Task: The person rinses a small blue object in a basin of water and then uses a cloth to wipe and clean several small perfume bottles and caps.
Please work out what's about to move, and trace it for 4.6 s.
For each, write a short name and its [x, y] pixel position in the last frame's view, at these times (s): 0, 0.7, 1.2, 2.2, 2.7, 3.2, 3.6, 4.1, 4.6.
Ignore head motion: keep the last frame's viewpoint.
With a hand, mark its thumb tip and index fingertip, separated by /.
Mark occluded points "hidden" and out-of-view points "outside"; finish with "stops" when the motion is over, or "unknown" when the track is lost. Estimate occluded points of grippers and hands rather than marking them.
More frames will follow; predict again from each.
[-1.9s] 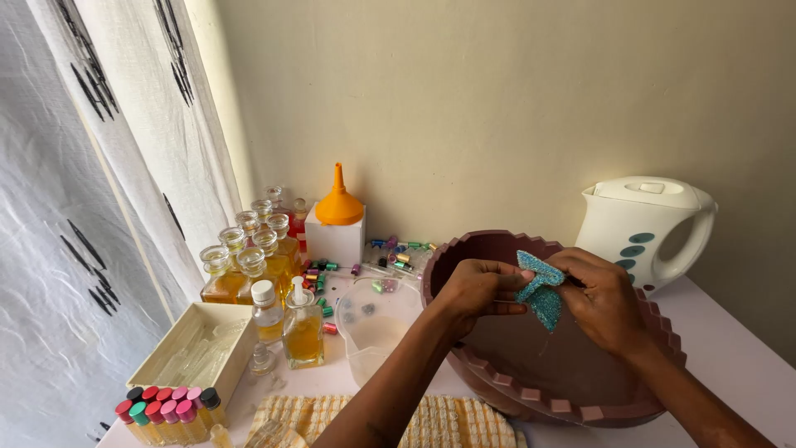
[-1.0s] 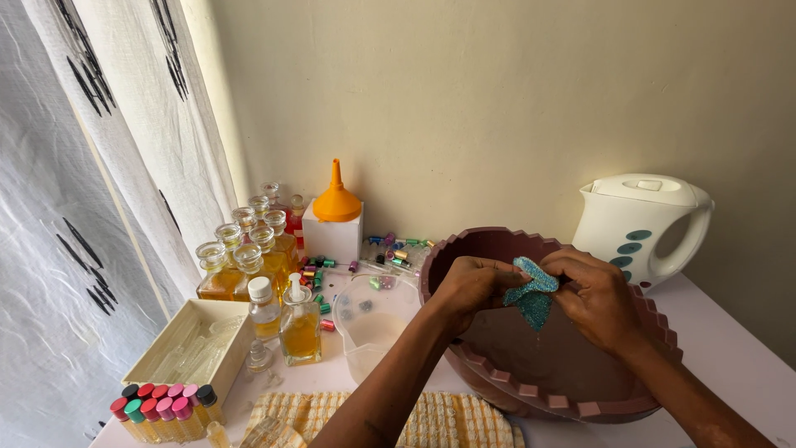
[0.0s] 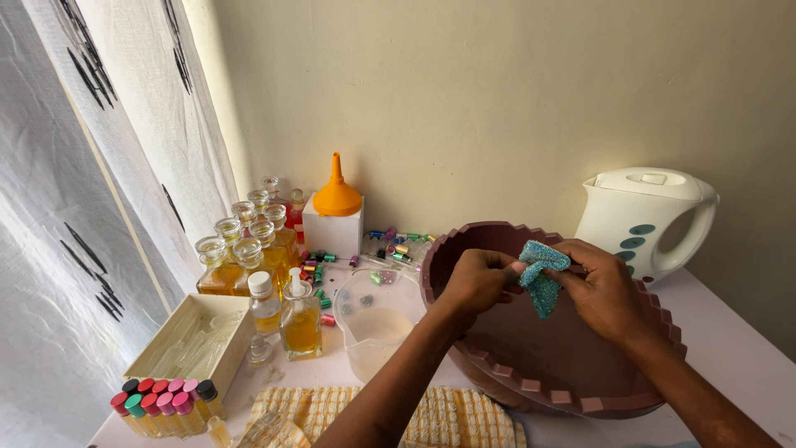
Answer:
blue scouring sponge: [541, 274] [524, 337] [537, 291] [525, 290] [532, 289] [531, 292] [530, 289] [529, 296] [532, 295]
left hand: [524, 266]/[523, 272] [514, 303]/[514, 304] [510, 262]/[510, 274] [514, 264]/[520, 275] [522, 264]/[528, 275] [521, 274]/[523, 281] stops
right hand: [547, 268]/[533, 255] [526, 343]/[516, 350] [523, 262]/[512, 253] [518, 272]/[511, 259] [531, 271]/[528, 266] [534, 277]/[521, 267] [542, 277]/[522, 250] [538, 279]/[517, 264] [540, 276]/[517, 255]

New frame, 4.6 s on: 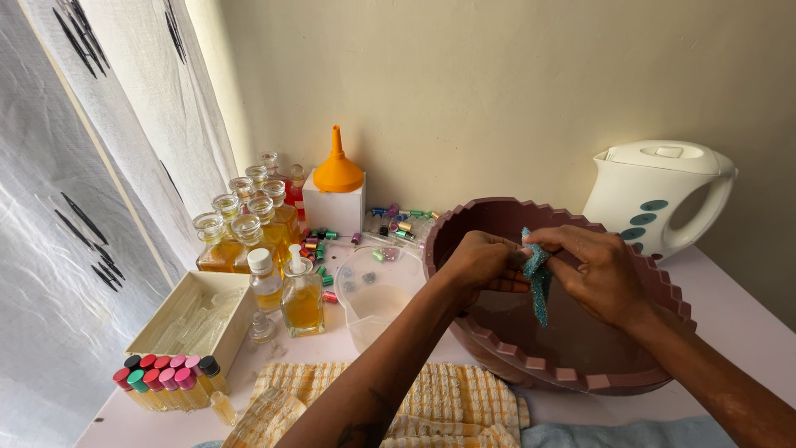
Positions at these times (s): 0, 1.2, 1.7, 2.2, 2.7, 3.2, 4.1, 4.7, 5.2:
blue scouring sponge: [537, 274] [534, 268] [540, 267] [533, 298] [535, 283] stops
left hand: [528, 255]/[534, 260] [529, 242]/[532, 256] [533, 244]/[534, 259] [512, 300]/[503, 295] [534, 248]/[541, 250] [530, 252]/[539, 257] [503, 261]/[502, 264] [507, 264]/[506, 269] [498, 273]/[507, 272]
right hand: [546, 255]/[523, 233] [538, 253]/[528, 241] [545, 247]/[538, 236] [541, 278]/[536, 268] [538, 254]/[535, 244] [540, 253]/[532, 242] [521, 328]/[517, 317] [511, 320]/[523, 320] [524, 319]/[537, 323]

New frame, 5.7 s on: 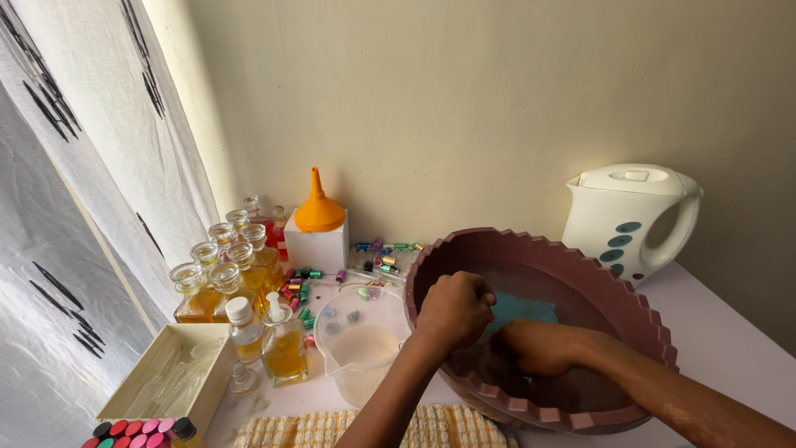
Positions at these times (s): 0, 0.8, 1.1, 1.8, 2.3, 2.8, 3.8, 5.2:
yellow and white checked cloth: [393, 429] [393, 429] [393, 429] [393, 429] [393, 429] [393, 429] outside outside
small clear plastic bottle cap: hidden [530, 236] [538, 239] [558, 249] [514, 289] [461, 336] hidden hidden
left hand: [481, 308]/[490, 306] [485, 267]/[477, 262] [485, 269]/[477, 262] [482, 280]/[475, 261] [478, 310]/[473, 274] [440, 333]/[441, 315] [399, 441]/[398, 447] [395, 445]/[401, 440]
right hand: [517, 367]/[516, 379] [543, 242]/[532, 229] [521, 296]/[528, 298] [580, 248]/[560, 236] [554, 280]/[546, 294] [459, 349]/[447, 267] outside/[427, 447] [407, 447]/[404, 446]

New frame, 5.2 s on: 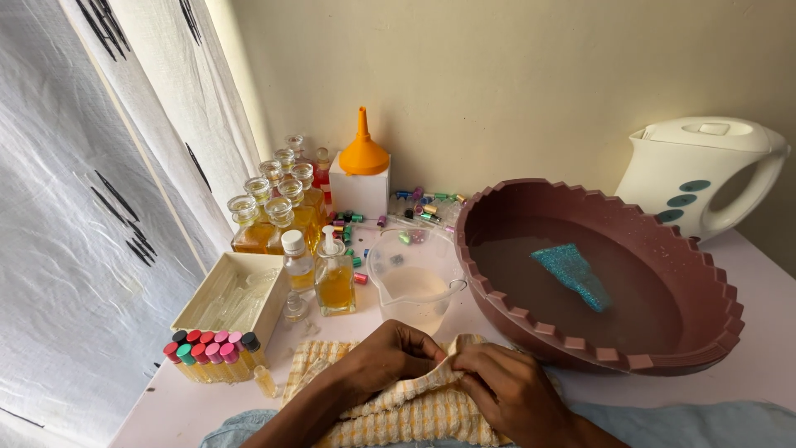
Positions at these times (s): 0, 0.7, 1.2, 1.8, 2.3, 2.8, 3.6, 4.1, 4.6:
left hand: [442, 372]/[449, 368] [435, 374]/[451, 374] [441, 372]/[454, 363] [448, 375]/[442, 362] [437, 376]/[436, 359] [453, 378]/[451, 376] [451, 376]/[459, 381] [446, 378]/[450, 373] [440, 370]/[445, 367]
right hand: [457, 372]/[455, 372] [454, 370]/[457, 371] [453, 371]/[467, 380] [450, 377]/[463, 393] [449, 380]/[454, 367] [461, 376]/[467, 382] [458, 373]/[466, 380] [454, 373]/[452, 371] [459, 370]/[453, 355]

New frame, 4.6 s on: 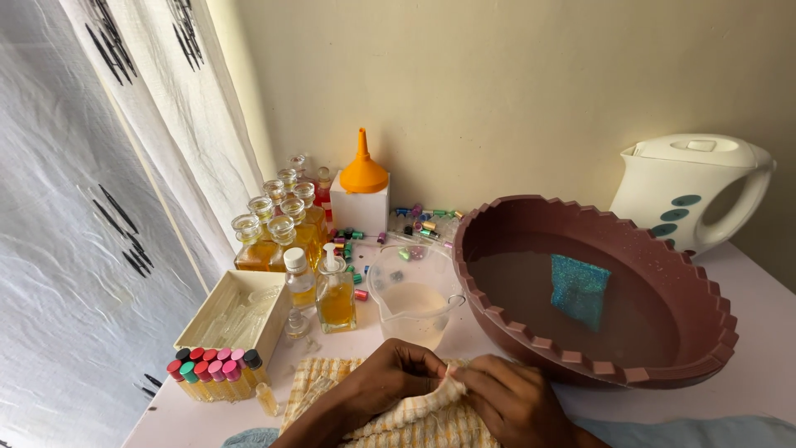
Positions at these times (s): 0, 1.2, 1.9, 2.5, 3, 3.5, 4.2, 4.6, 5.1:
left hand: [441, 386]/[446, 383] [449, 372]/[447, 384] [448, 390]/[451, 393] [458, 401]/[449, 394] [459, 401]/[465, 395] [453, 377]/[447, 385] [453, 396]/[451, 398] [452, 384]/[450, 385] [451, 392]/[448, 390]
right hand: [461, 385]/[454, 371] [467, 368]/[456, 365] [464, 380]/[453, 369] [465, 384]/[449, 379] [466, 389]/[473, 400] [466, 375]/[458, 371] [457, 392]/[455, 388] [463, 386]/[465, 392] [465, 389]/[468, 395]

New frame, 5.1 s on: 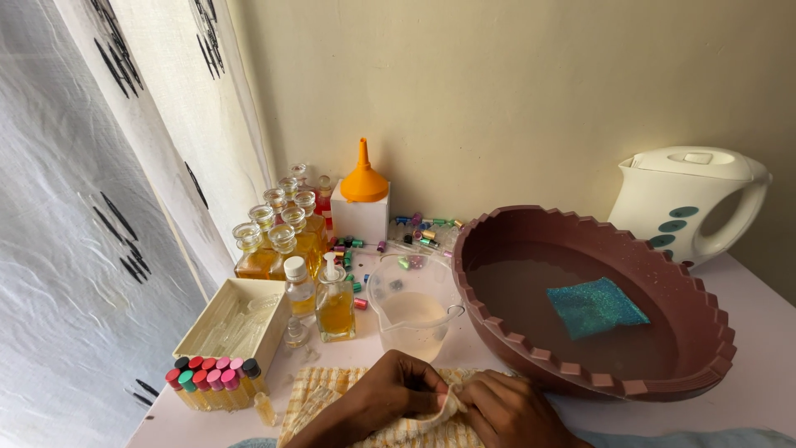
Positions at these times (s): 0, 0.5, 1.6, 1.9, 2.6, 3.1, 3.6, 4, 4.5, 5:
yellow and white checked cloth: [420, 426] [417, 426] [417, 420] [412, 422] [411, 428] [410, 425] [407, 426] [405, 428] stops
left hand: [449, 401]/[446, 400] [443, 407]/[446, 399] [444, 397]/[452, 404] [446, 402]/[449, 404] [451, 408]/[450, 407] [441, 399]/[444, 399] [445, 390]/[428, 406] [452, 397]/[455, 397] [445, 392]/[449, 396] [445, 393]/[450, 392]
right hand: [464, 399]/[466, 405] [466, 395]/[463, 403] [454, 397]/[454, 392] [470, 392]/[450, 392] [448, 409]/[449, 395] [456, 394]/[452, 391] [451, 392]/[442, 379] [456, 387]/[458, 393] [455, 391]/[445, 379] [446, 399]/[458, 393]

